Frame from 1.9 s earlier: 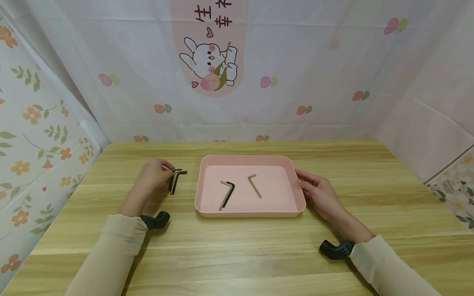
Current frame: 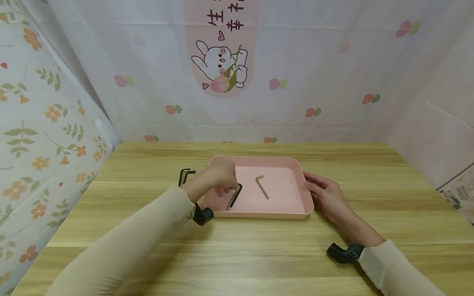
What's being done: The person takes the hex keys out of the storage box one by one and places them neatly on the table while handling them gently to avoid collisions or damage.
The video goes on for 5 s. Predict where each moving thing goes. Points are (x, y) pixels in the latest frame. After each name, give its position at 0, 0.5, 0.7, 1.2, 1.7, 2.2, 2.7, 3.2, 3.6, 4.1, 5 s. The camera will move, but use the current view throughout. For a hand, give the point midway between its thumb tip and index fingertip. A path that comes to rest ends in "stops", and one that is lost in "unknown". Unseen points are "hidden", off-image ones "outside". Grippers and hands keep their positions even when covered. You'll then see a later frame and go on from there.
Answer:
gold hex key: (232, 197) (229, 198) (229, 198) (228, 197) (228, 193) (234, 185) (234, 182) (230, 177) (217, 169) (195, 161) (174, 170)
left hand: (237, 190) (236, 189) (235, 189) (237, 188) (235, 187) (241, 182) (239, 176) (238, 171) (225, 164) (202, 154) (178, 163)

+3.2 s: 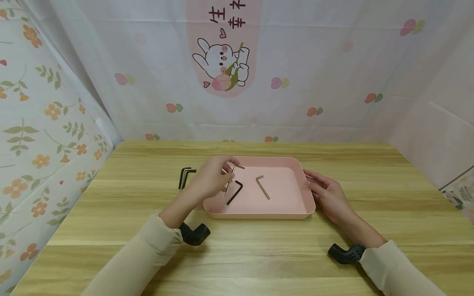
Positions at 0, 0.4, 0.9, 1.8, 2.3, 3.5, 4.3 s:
gold hex key: (231, 176) (218, 168) (196, 160) (175, 169) (174, 172) (181, 175) (182, 175)
left hand: (240, 171) (226, 163) (203, 153) (179, 162) (179, 166) (183, 169) (192, 161)

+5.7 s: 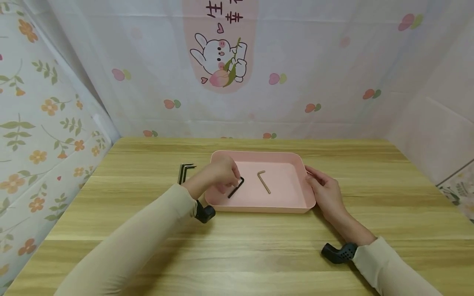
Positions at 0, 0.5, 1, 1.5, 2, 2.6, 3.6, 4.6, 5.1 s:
black hex key: (238, 187) (237, 186) (239, 181) (231, 173) (222, 169) (198, 164) (176, 167) (179, 169) (179, 169)
left hand: (240, 184) (240, 186) (243, 181) (237, 165) (229, 165) (204, 158) (180, 161) (182, 164) (182, 164)

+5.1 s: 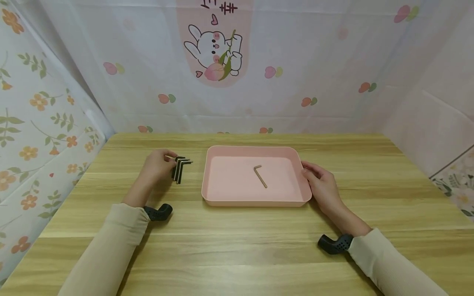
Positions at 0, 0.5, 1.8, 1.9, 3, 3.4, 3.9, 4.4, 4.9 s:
left hand: (178, 160) (176, 159) (182, 154) (182, 153) (226, 160) (246, 170) (258, 174) stops

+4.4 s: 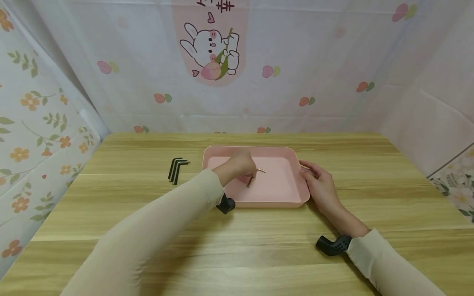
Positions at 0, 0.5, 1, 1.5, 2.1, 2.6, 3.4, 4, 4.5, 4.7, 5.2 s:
gold hex key: (254, 174) (254, 175) (253, 177) (253, 173) (245, 160) (229, 160) (193, 151) (171, 155) (169, 162) stops
left hand: (256, 173) (255, 175) (256, 172) (261, 172) (252, 156) (237, 154) (198, 143) (176, 148) (173, 156) (173, 158) (174, 160)

